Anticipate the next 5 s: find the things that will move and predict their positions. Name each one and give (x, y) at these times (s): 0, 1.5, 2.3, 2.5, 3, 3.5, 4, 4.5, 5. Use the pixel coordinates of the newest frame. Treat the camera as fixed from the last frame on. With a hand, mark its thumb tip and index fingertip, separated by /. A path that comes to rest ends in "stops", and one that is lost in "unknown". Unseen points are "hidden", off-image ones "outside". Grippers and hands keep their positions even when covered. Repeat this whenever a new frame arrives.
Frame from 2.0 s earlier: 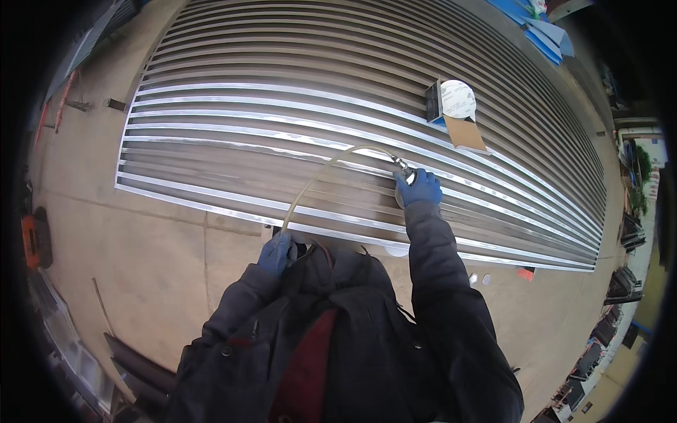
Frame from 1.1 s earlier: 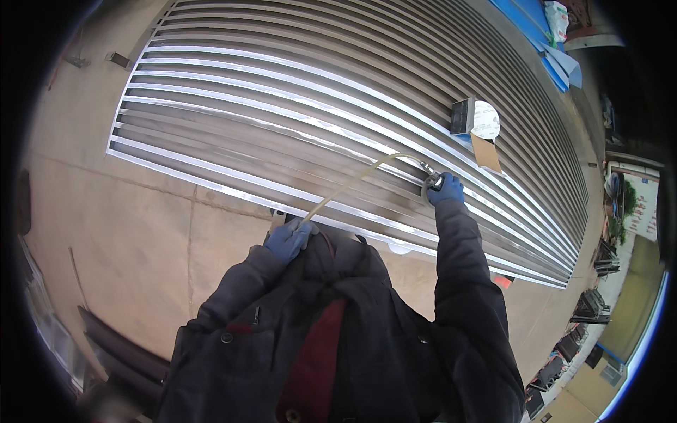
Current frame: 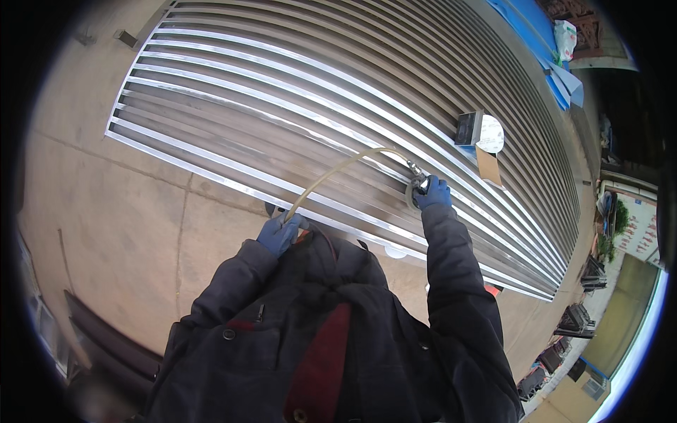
pneumatic orbital sander: (420, 185) (448, 202) (447, 197) (445, 200) (449, 202) (440, 197) (431, 192) (421, 189) (385, 173)
yellowish air hose: (333, 169) (377, 198) (374, 193) (374, 190) (382, 193) (368, 182) (344, 174) (328, 169) (263, 145)
left hand: (299, 219)/(304, 227) (322, 230)/(324, 237) (323, 227)/(327, 235) (322, 224)/(326, 231) (331, 228)/(333, 235) (312, 216)/(319, 227) (289, 209)/(299, 220) (269, 204)/(280, 215) (222, 194)/(241, 204)
right hand: (416, 192)/(429, 180) (442, 210)/(456, 197) (441, 203)/(456, 196) (440, 205)/(455, 199) (444, 206)/(459, 201) (436, 204)/(452, 196) (425, 197)/(441, 189) (417, 194)/(428, 181) (384, 181)/(398, 169)

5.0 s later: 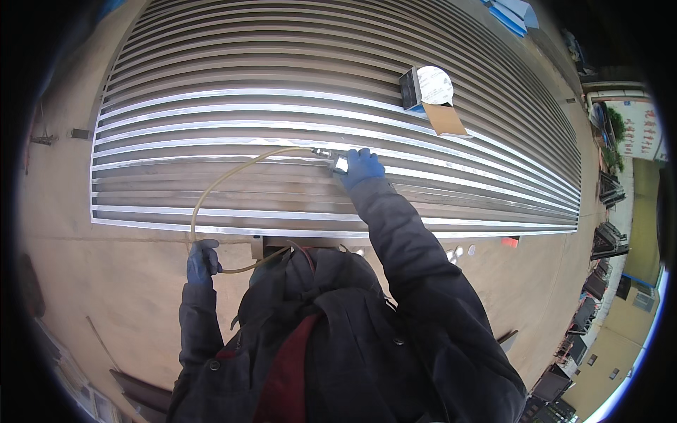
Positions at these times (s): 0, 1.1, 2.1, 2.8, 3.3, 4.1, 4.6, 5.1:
pneumatic orbital sander: (343, 165) (365, 160) (357, 166) (349, 164) (360, 163) (344, 159) (354, 161) (337, 164)
yellowish air hose: (215, 185) (252, 194) (234, 214) (246, 186) (248, 184) (213, 181) (243, 177) (220, 176)
left hand: (194, 242)/(216, 244) (217, 253)/(232, 256) (204, 263)/(217, 268) (194, 253)/(212, 259) (200, 242)/(212, 250) (169, 220)/(179, 231) (190, 232)/(201, 241) (171, 219)/(182, 229)
right hand: (344, 173)/(354, 156) (363, 169)/(372, 153) (351, 174)/(363, 156) (343, 169)/(354, 154) (352, 168)/(365, 154) (338, 166)/(351, 150) (351, 168)/(364, 153) (333, 170)/(348, 156)

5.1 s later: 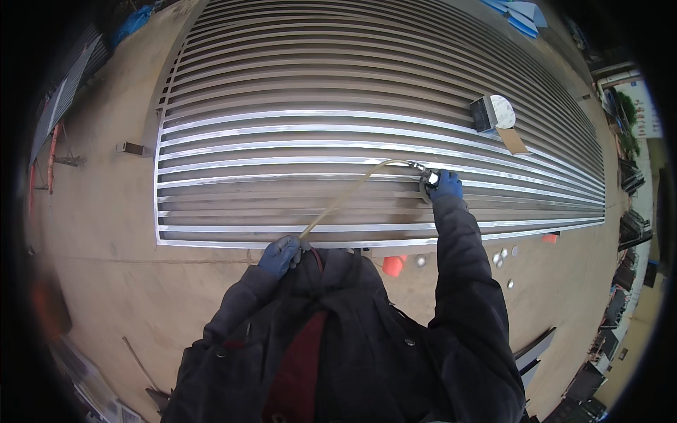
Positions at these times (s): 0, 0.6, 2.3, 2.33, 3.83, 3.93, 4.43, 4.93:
pneumatic orbital sander: (431, 181) (417, 179) (396, 175) (392, 175) (393, 182) (407, 183) (419, 178) (421, 175)
yellowish air hose: (346, 194) (319, 192) (290, 187) (283, 185) (284, 182) (303, 188) (325, 187) (332, 187)
left hand: (292, 238)/(301, 247) (270, 231)/(281, 244) (256, 233)/(268, 241) (252, 231)/(264, 239) (248, 223)/(262, 234) (263, 226)/(276, 237) (283, 228)/(293, 240) (290, 233)/(299, 243)
right hand: (427, 186)/(439, 174) (415, 184)/(426, 171) (394, 183)/(408, 166) (393, 184)/(405, 167) (391, 189)/(406, 176) (403, 189)/(418, 177) (414, 186)/(429, 173) (415, 183)/(431, 172)

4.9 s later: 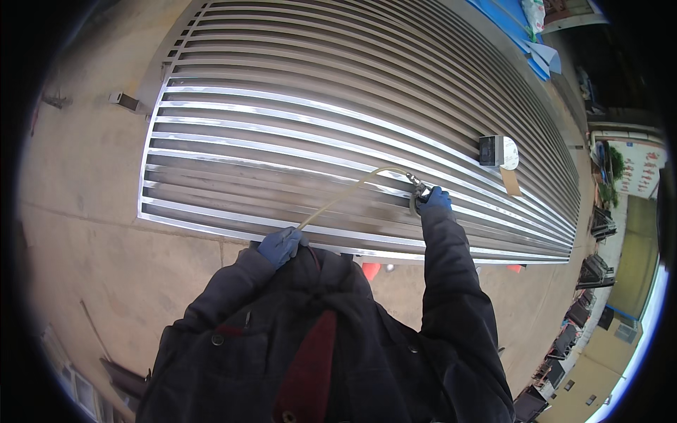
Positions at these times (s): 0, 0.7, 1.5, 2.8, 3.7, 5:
pneumatic orbital sander: (422, 194) (419, 194) (416, 195) (419, 198) (436, 202) (375, 187)
yellowish air hose: (346, 192) (338, 192) (337, 187) (336, 190) (363, 204) (274, 188)
left hand: (295, 231)/(301, 243) (292, 229)/(296, 239) (291, 227)/(296, 239) (292, 226)/(297, 236) (309, 231)/(312, 242) (220, 237)/(240, 245)
right hand: (415, 200)/(432, 193) (413, 202)/(428, 194) (409, 200)/(427, 194) (413, 203)/(429, 197) (430, 208)/(445, 202) (384, 174)/(388, 179)

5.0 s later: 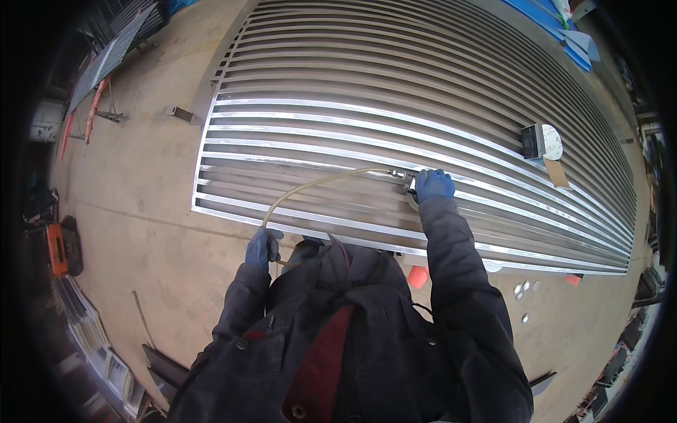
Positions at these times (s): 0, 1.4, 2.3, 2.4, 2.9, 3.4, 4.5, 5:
pneumatic orbital sander: (415, 185) (409, 189) (418, 183) (410, 187) (365, 175) (410, 181) (402, 182) (428, 193)
yellowish air hose: (312, 184) (307, 181) (317, 181) (304, 177) (263, 163) (308, 178) (295, 175) (330, 186)
left hand: (260, 226)/(279, 236) (257, 222)/(270, 234) (273, 223)/(283, 234) (266, 217)/(276, 228) (231, 212)/(244, 221) (259, 219)/(270, 230) (250, 215)/(263, 227) (276, 220)/(284, 231)
right hand: (422, 171)/(428, 177) (419, 173)/(427, 177) (431, 170)/(436, 179) (426, 171)/(432, 179) (379, 161)/(389, 167) (422, 166)/(428, 175) (415, 169)/(421, 176) (441, 178)/(444, 186)

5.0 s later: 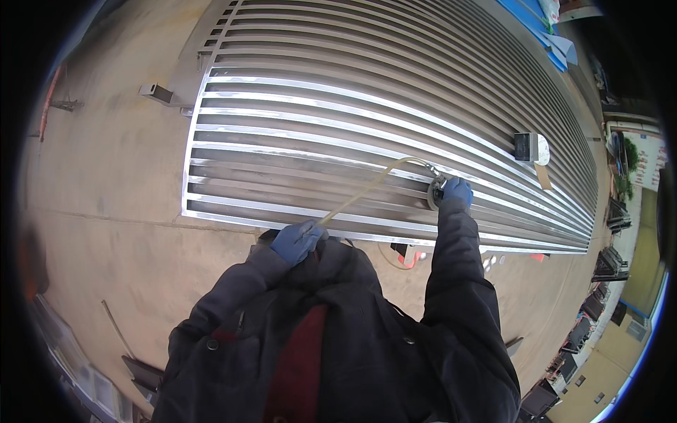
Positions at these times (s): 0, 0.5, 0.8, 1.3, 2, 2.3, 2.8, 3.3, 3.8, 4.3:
pneumatic orbital sander: (438, 188) (438, 187) (431, 186) (417, 184) (413, 180) (421, 179) (414, 182) (410, 183) (363, 170) (343, 170)
yellowish air hose: (369, 187) (366, 185) (349, 180) (323, 181) (320, 178) (335, 182) (323, 179) (312, 179) (244, 179) (221, 176)
left hand: (311, 226)/(316, 236) (312, 230)/(314, 238) (302, 220)/(309, 227) (277, 220)/(288, 232) (278, 225)/(289, 237) (287, 225)/(297, 237) (273, 222)/(282, 234) (262, 220)/(276, 231) (208, 229)/(231, 234) (196, 226)/(218, 230)
right hand: (452, 176)/(451, 181) (452, 174)/(451, 181) (448, 174)/(447, 181) (433, 173)/(432, 178) (427, 169)/(427, 175) (436, 166)/(436, 173) (432, 170)/(432, 176) (427, 170)/(428, 176) (374, 156)/(378, 159) (356, 156)/(363, 158)

